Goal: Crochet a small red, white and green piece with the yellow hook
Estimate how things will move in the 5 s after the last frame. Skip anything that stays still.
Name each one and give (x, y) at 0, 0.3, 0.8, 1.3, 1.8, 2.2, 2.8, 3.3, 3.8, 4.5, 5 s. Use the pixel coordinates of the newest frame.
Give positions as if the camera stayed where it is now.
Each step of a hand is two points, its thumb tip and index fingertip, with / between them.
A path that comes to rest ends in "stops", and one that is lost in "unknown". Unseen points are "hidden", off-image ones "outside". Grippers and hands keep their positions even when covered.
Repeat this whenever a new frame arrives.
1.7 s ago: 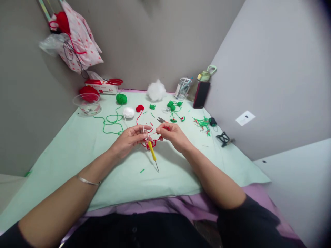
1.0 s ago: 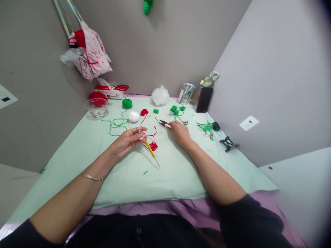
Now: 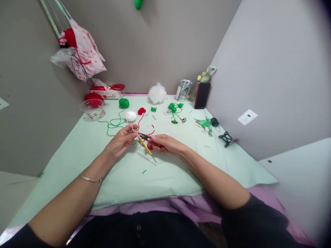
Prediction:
yellow crochet hook: (146, 148) (147, 147) (146, 148) (146, 148) (146, 149) (146, 149) (146, 152) (147, 149) (144, 145) (143, 142) (162, 127)
small red and white crochet piece: (138, 138) (137, 138) (137, 138) (136, 139) (135, 139) (135, 138) (135, 140) (135, 137) (132, 135) (132, 132) (143, 128)
orange thread snips: (148, 138) (148, 138) (147, 139) (147, 140) (146, 139) (145, 140) (145, 141) (161, 122) (185, 109) (164, 118) (164, 118)
left hand: (139, 134)/(138, 127) (139, 134)/(138, 126) (139, 134)/(137, 126) (138, 134)/(137, 126) (137, 134)/(135, 126) (136, 134)/(135, 125) (136, 135)/(135, 127) (137, 134)/(135, 127) (135, 131)/(133, 126) (135, 127)/(132, 124) (145, 123)/(145, 117)
right hand: (149, 136)/(149, 147) (149, 136)/(150, 146) (148, 136)/(148, 147) (147, 137)/(151, 147) (146, 137)/(148, 146) (145, 138)/(151, 146) (145, 139)/(149, 147) (159, 122)/(157, 132) (180, 113)/(179, 112) (156, 136)/(150, 128) (145, 126)/(146, 125)

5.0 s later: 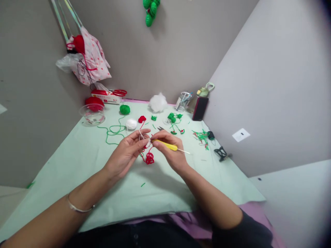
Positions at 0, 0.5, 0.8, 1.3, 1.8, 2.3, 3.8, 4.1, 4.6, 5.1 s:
yellow crochet hook: (168, 145) (170, 137) (165, 138) (161, 138) (164, 136) (161, 137) (183, 116) (183, 115) (173, 118) (175, 114)
small red and white crochet piece: (147, 143) (156, 136) (153, 134) (151, 139) (153, 139) (152, 138) (162, 121) (162, 119) (155, 124) (155, 124)
left hand: (150, 139)/(149, 132) (159, 136)/(158, 128) (156, 134)/(153, 128) (153, 137)/(151, 133) (155, 138)/(154, 134) (151, 135)/(154, 135) (165, 116)/(161, 108) (166, 115)/(163, 108) (156, 120)/(152, 113) (157, 121)/(155, 114)
right hand: (151, 143)/(151, 142) (156, 136)/(159, 134) (155, 135)/(155, 134) (153, 137)/(150, 134) (154, 137)/(154, 133) (153, 135)/(155, 137) (173, 114)/(169, 116) (173, 112)/(169, 115) (162, 117)/(158, 118) (168, 114)/(164, 118)

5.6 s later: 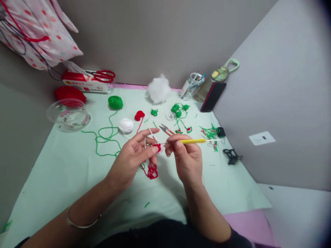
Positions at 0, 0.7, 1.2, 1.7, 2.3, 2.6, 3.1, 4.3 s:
yellow crochet hook: (192, 141) (189, 139) (195, 155) (200, 153) (198, 145) (193, 141) (192, 146) (193, 164)
right hand: (176, 140)/(170, 140) (178, 138)/(171, 140) (175, 150)/(166, 149) (177, 148)/(169, 146) (177, 144)/(169, 143) (179, 141)/(171, 144) (176, 144)/(168, 144) (169, 155)/(160, 150)

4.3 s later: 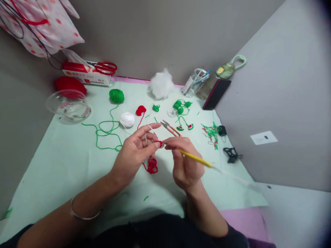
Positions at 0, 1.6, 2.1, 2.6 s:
yellow crochet hook: (196, 158) (168, 93) (162, 79) (174, 87)
small red and white crochet piece: (160, 144) (149, 92) (144, 72) (144, 85)
left hand: (163, 142)/(161, 125) (154, 88)/(144, 88) (147, 69)/(139, 67) (144, 80)/(134, 82)

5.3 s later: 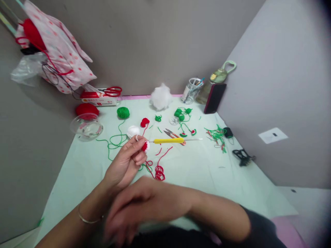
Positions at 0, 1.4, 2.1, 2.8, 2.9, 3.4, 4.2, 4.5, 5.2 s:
yellow crochet hook: (169, 141) (196, 139) (189, 153) (195, 137) (197, 146) (188, 146) (195, 136) (195, 153) (176, 168)
small red and white crochet piece: (145, 146) (162, 146) (167, 148) (161, 146) (161, 146) (165, 148) (165, 147) (163, 147) (161, 148)
left hand: (148, 140)/(142, 142) (164, 143)/(163, 135) (168, 144)/(165, 133) (164, 143)/(164, 132) (164, 144)/(163, 131) (168, 143)/(165, 130) (167, 144)/(167, 133) (166, 145)/(164, 132) (167, 144)/(167, 135)
right hand: (109, 244)/(98, 241) (181, 139)/(173, 141) (169, 147)/(161, 143) (182, 138)/(173, 142) (177, 145)/(168, 143) (172, 142)/(165, 143) (183, 136)/(175, 141) (175, 149)/(167, 146) (167, 149)/(160, 144)

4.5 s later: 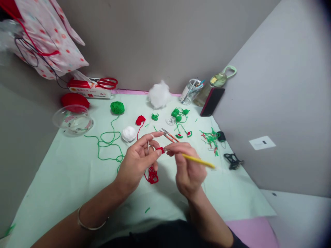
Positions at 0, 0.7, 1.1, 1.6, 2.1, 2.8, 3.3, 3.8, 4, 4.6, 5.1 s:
yellow crochet hook: (197, 161) (175, 174) (193, 147) (174, 176) (179, 169) (193, 147) (189, 149) (198, 144) (196, 161) (195, 147) (194, 151)
right hand: (175, 154)/(166, 150) (166, 153)/(159, 148) (176, 143)/(169, 143) (164, 156)/(158, 151) (165, 152)/(159, 147) (176, 146)/(169, 145) (173, 146)/(166, 146) (184, 143)/(174, 146) (175, 155)/(166, 150) (178, 145)/(170, 143) (173, 147)/(166, 145)

